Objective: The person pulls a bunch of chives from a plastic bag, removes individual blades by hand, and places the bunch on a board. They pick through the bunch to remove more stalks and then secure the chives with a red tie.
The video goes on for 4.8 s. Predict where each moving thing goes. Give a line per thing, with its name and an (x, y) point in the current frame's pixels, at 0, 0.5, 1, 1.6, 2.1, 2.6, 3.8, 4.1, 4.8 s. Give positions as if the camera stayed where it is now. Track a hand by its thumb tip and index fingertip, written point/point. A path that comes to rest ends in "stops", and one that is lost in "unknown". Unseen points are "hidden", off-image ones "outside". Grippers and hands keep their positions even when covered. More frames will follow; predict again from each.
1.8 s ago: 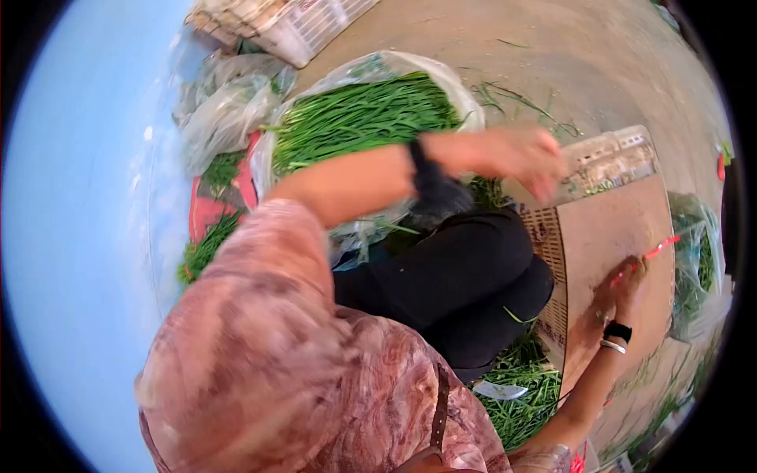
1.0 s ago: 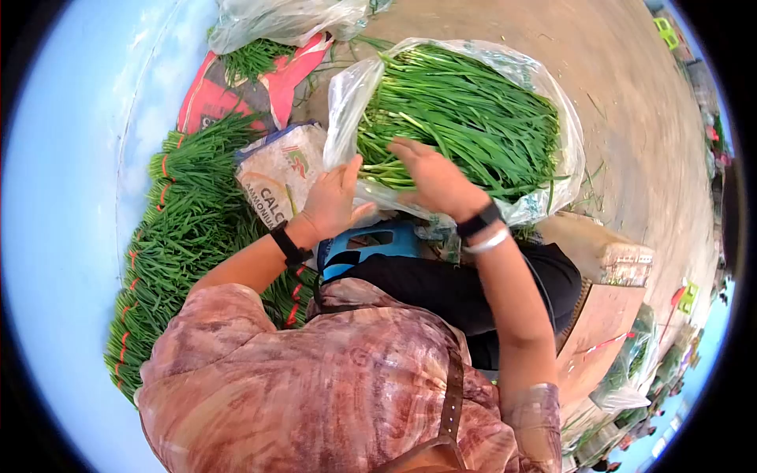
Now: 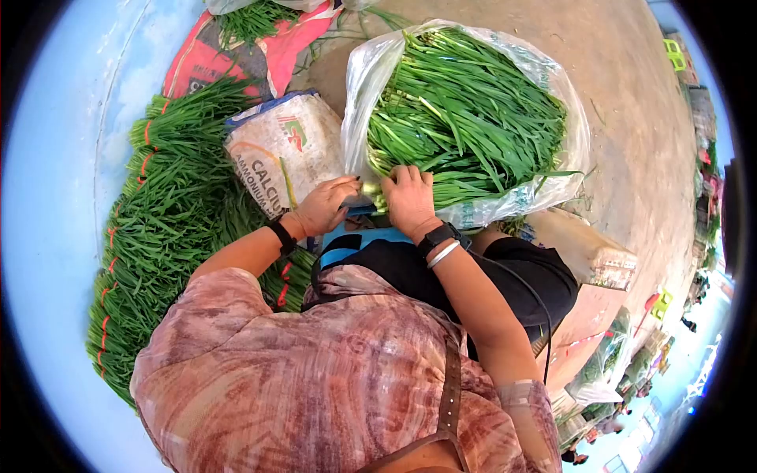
bunch of green chives: (455, 187) (472, 172) (450, 168) (451, 169) (477, 178) (501, 218) (608, 316) (564, 332) (523, 401)
left hand: (344, 208)/(356, 192) (360, 197)/(367, 170) (425, 192)/(394, 142) (442, 194)/(441, 166) (462, 200)/(467, 170) (462, 171)/(482, 143) (658, 352)/(618, 372) (615, 322)/(577, 370) (509, 427)/(500, 414)
right hand: (389, 192)/(388, 184) (442, 167)/(442, 162) (431, 167)/(435, 138) (434, 175)/(440, 143) (461, 176)/(461, 155) (462, 225)/(470, 211) (679, 355)/(679, 346) (621, 351)/(620, 346) (546, 419)/(550, 407)

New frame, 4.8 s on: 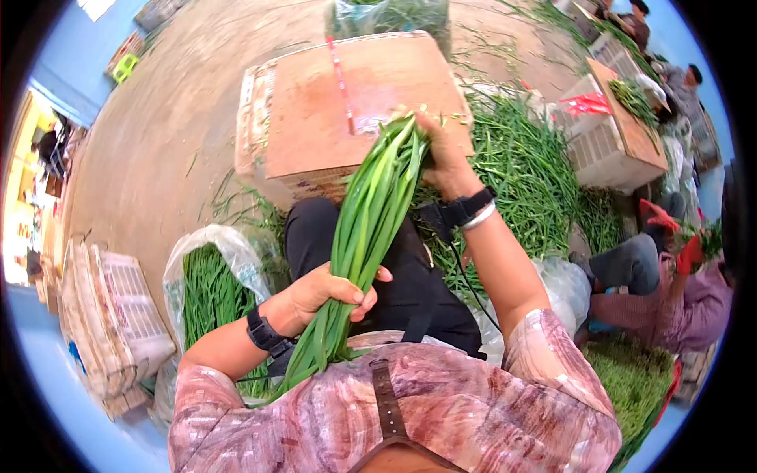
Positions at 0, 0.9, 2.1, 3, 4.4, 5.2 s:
bunch of green chives: (367, 231) (444, 204) (449, 207) (449, 204) (442, 208) (445, 170)
left hand: (361, 299)/(387, 275) (423, 268)/(424, 266) (435, 264)/(436, 259) (435, 261)/(442, 252) (431, 260)/(432, 233) (393, 187)/(415, 138)
right hand: (416, 111)/(396, 118) (547, 153)/(539, 150) (536, 144)/(532, 143) (521, 160)/(517, 154) (552, 146)/(548, 150) (520, 159)/(513, 157)

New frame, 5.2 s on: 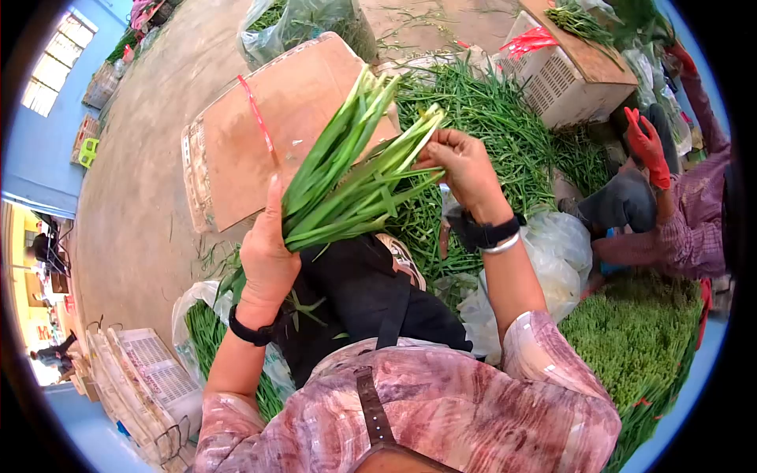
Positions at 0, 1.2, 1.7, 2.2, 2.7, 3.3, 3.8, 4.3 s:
bunch of green chives: (335, 189) (331, 202) (315, 198) (316, 192) (310, 194) (302, 192) (305, 200) (317, 208)
left hand: (294, 222)/(282, 175) (287, 228)/(277, 187) (279, 224)/(265, 184) (280, 218)/(244, 179) (266, 222)/(247, 182) (262, 222)/(236, 179) (260, 208)/(254, 177) (268, 213)/(280, 182)
right hand: (430, 139)/(425, 138) (483, 123)/(477, 126) (371, 239)/(377, 227) (365, 194)/(359, 188) (475, 110)/(472, 118) (425, 146)/(423, 148) (415, 152)/(426, 135) (455, 149)/(446, 141)

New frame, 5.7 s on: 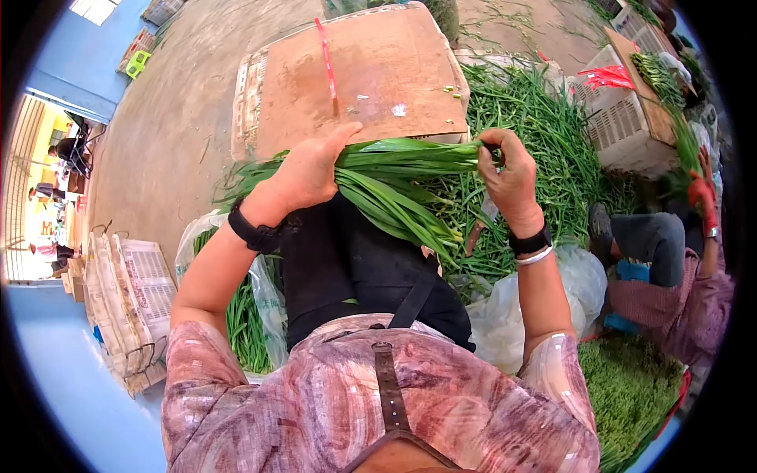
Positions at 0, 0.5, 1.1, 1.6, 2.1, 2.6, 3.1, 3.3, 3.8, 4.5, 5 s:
bunch of green chives: (369, 177) (356, 170) (374, 138) (493, 97) (404, 108) (384, 88) (378, 82) (389, 89) (392, 90) (394, 85) (390, 83)
left hand: (344, 170)/(358, 127) (317, 172)/(342, 144) (351, 138)/(354, 126) outside (381, 165)/(423, 165) (406, 139)/(414, 144) (388, 126)/(413, 132) (399, 130)/(422, 134) (412, 150)/(423, 145) (406, 134)/(427, 130) (395, 132)/(413, 127)
right hand: (480, 150)/(485, 138) (530, 178)/(527, 174) (355, 154)/(372, 105) (502, 61)/(478, 38) (395, 72)/(386, 73) (487, 79)/(494, 79) (493, 156)/(496, 157) (440, 124)/(441, 133) (425, 126)/(431, 140) (421, 134)/(422, 129) (402, 139)/(409, 132)

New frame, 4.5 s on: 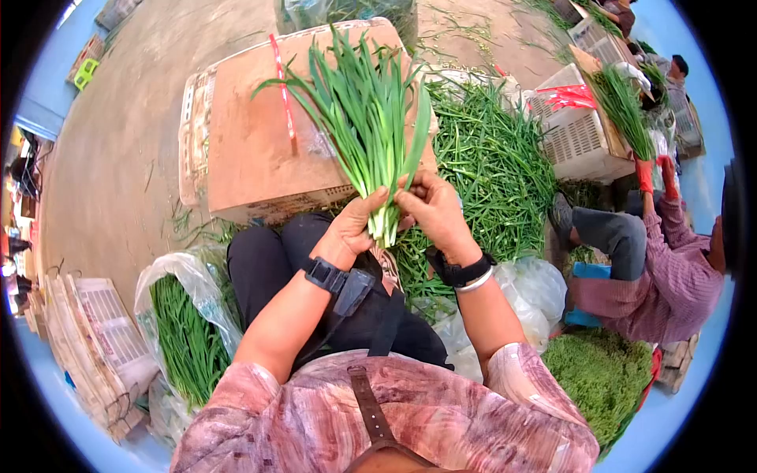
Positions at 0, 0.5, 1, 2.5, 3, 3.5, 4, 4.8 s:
bunch of green chives: (369, 132) (366, 132) (362, 135) (343, 134) stops
left hand: (383, 190)/(402, 180) (370, 188)/(389, 180) (385, 192)/(389, 188) (340, 180)/(354, 176) (350, 183)/(367, 178) (361, 180)/(378, 182) (374, 179)/(381, 183) (376, 186)/(377, 192)
right hand: (400, 192)/(400, 184) (382, 202)/(389, 193) (461, 194)/(459, 188) (376, 165)/(373, 155) (369, 178)/(383, 165) (380, 183)/(388, 183) (381, 200)/(379, 192) (401, 184)/(386, 188)

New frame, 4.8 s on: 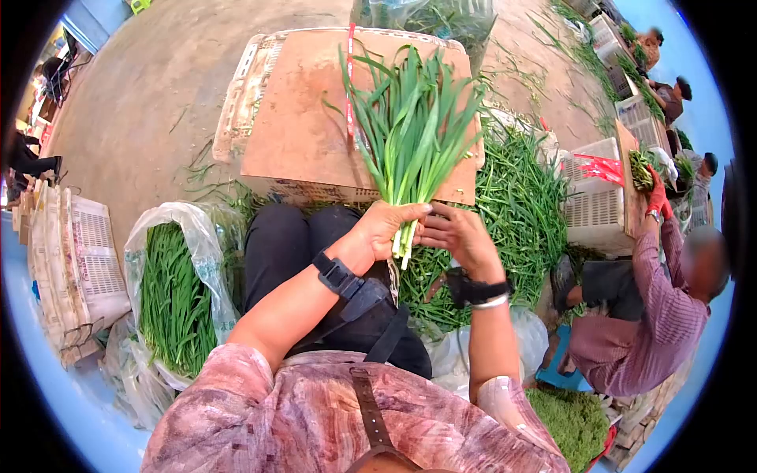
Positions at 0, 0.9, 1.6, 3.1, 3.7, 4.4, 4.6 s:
bunch of green chives: (410, 144) (466, 17) (535, 63) (522, 183) (532, 190) (462, 268) (461, 295)
left hand: (427, 204)/(425, 210) (482, 78)/(436, 9) (501, 98)/(470, 21) (423, 198)/(419, 198) (451, 239)/(451, 171) (407, 257)/(416, 245) (429, 270)/(435, 261)
right hand: (448, 209)/(429, 207) (403, 125)/(424, 76) (445, 84)/(463, 56) (530, 192)/(534, 148) (510, 195)/(518, 158) (529, 317)/(539, 310) (509, 312)/(548, 258)

